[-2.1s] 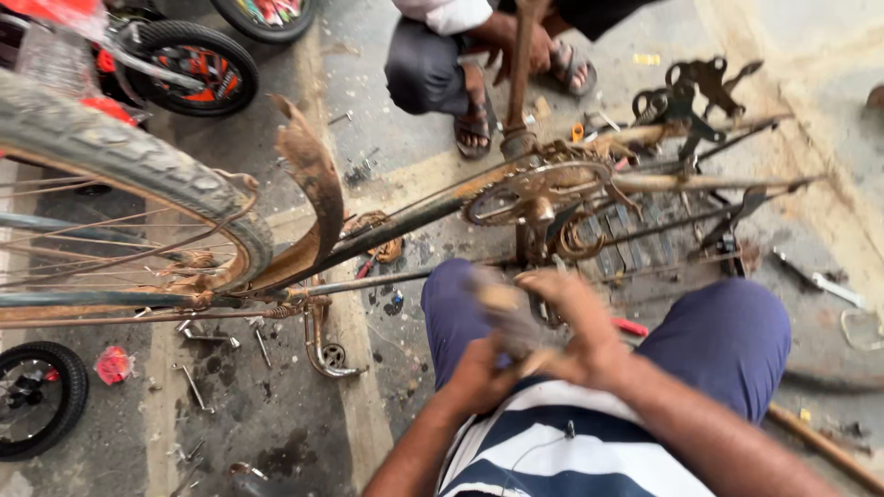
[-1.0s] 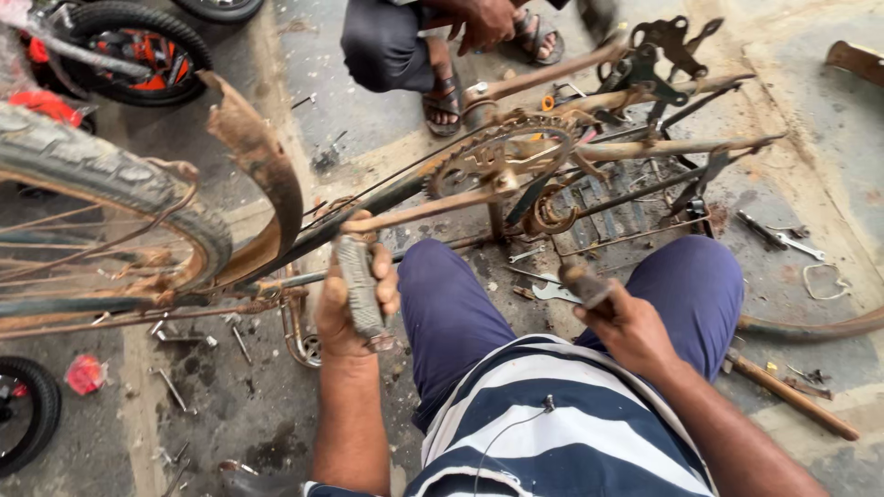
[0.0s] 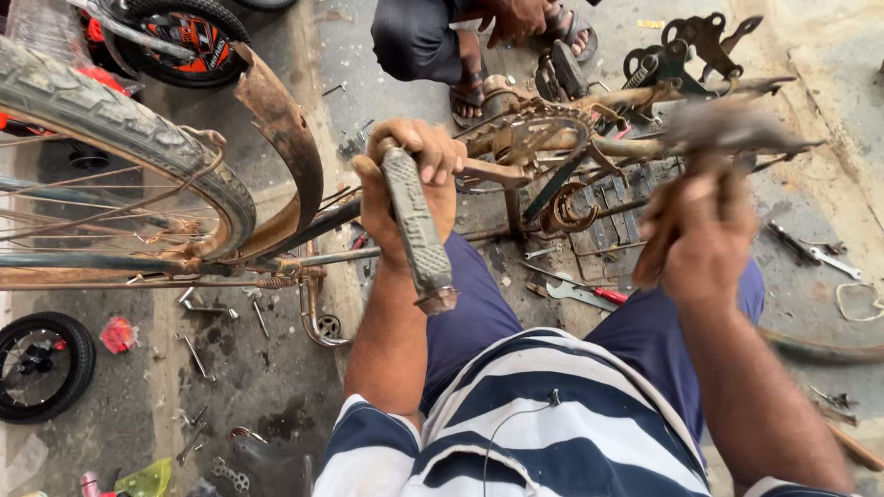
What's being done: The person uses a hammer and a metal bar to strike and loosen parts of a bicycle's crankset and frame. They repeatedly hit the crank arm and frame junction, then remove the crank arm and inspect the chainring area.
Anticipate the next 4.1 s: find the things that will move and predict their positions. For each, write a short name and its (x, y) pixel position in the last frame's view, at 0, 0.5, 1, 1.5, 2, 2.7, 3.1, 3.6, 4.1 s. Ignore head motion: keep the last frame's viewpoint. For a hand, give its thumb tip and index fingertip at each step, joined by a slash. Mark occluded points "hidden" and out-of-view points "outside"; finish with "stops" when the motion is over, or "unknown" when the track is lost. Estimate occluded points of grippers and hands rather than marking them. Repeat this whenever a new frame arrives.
wooden-handled hammer: (704, 166) (805, 170) (815, 179) (851, 202) (598, 203) (498, 289) (542, 281) (566, 307) (566, 307)
rusty crankset with chainring and pedals: (472, 168) (451, 162) (452, 168) (452, 172) (444, 169) (450, 167) (451, 165) (443, 171) (448, 165)
right hand: (677, 183)/(665, 177) (713, 150)/(701, 153) (696, 153)/(691, 143) (760, 147)/(759, 131) (584, 231)/(590, 192) (505, 293)/(494, 269) (550, 285)/(553, 285) (549, 202)/(548, 202) (580, 131)/(575, 128)

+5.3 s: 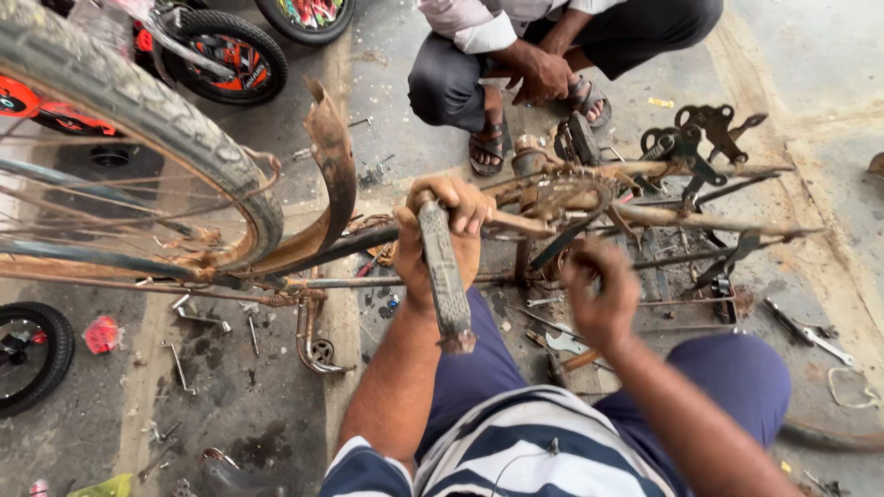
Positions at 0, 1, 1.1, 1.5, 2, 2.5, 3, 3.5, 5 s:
wooden-handled hammer: (573, 363) (560, 332) (578, 308) (629, 241) (682, 229) (821, 230) (688, 212) (602, 240) (540, 276)
rusty crankset with chainring and pedals: (499, 218) (484, 207) (487, 206) (489, 213) (491, 215) (489, 213) (486, 215) (478, 208) (482, 202)
left hand: (395, 209)/(454, 204) (379, 204)/(443, 194) (383, 200)/(446, 191) (378, 205)/(445, 195) (387, 205)/(449, 195) (378, 204)/(444, 195) (369, 205)/(433, 201) (365, 206)/(427, 198) (370, 186)/(430, 183)
right hand: (564, 269)/(571, 255) (553, 344)/(560, 336) (582, 322)/(576, 317) (649, 237)/(631, 219) (668, 266)/(712, 204) (730, 244)/(775, 201) (707, 256)/(773, 214) (623, 272)/(635, 251) (538, 286)/(555, 282)

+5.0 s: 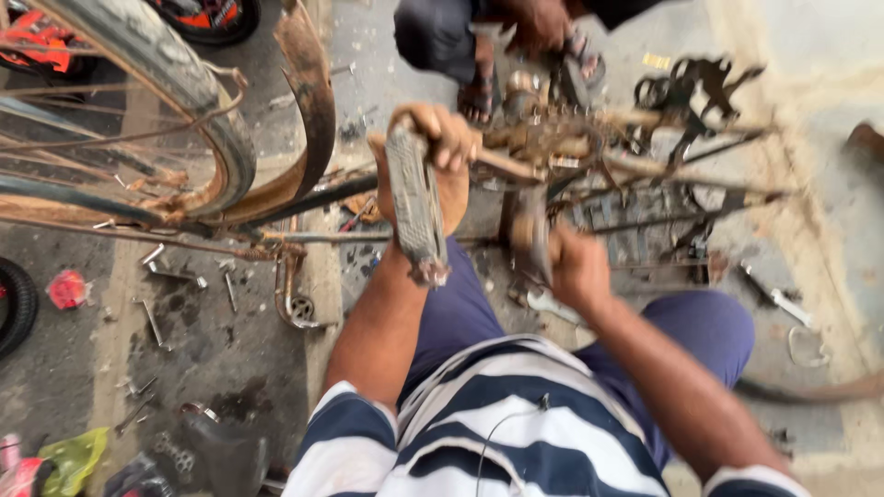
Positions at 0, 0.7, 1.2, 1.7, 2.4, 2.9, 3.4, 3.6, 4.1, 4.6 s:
wooden-handled hammer: (536, 240) (550, 291) (532, 254) (530, 277) (526, 236) (540, 253) (596, 212) (801, 284) (691, 238) (721, 424)
rusty crankset with chainring and pedals: (483, 157) (472, 159) (472, 159) (472, 159) (472, 159) (472, 159) (472, 159) (472, 159) (472, 159) (495, 174)
left hand: (368, 132)/(432, 132) (546, 85)/(536, 116) (544, 82)/(542, 109) (547, 82)/(542, 110) (547, 80)/(544, 107) (544, 78)/(543, 105) (543, 71)/(540, 99) (537, 70)/(533, 98) (535, 72)/(536, 95) (421, 242)/(422, 197)
right hand: (530, 254)/(548, 250) (544, 277)/(561, 275) (522, 258)/(537, 250) (515, 266)/(525, 261) (522, 260)/(532, 246) (523, 266)/(524, 252) (630, 242)/(620, 248) (673, 217)/(666, 212) (665, 253)/(647, 254) (705, 403)/(710, 434)

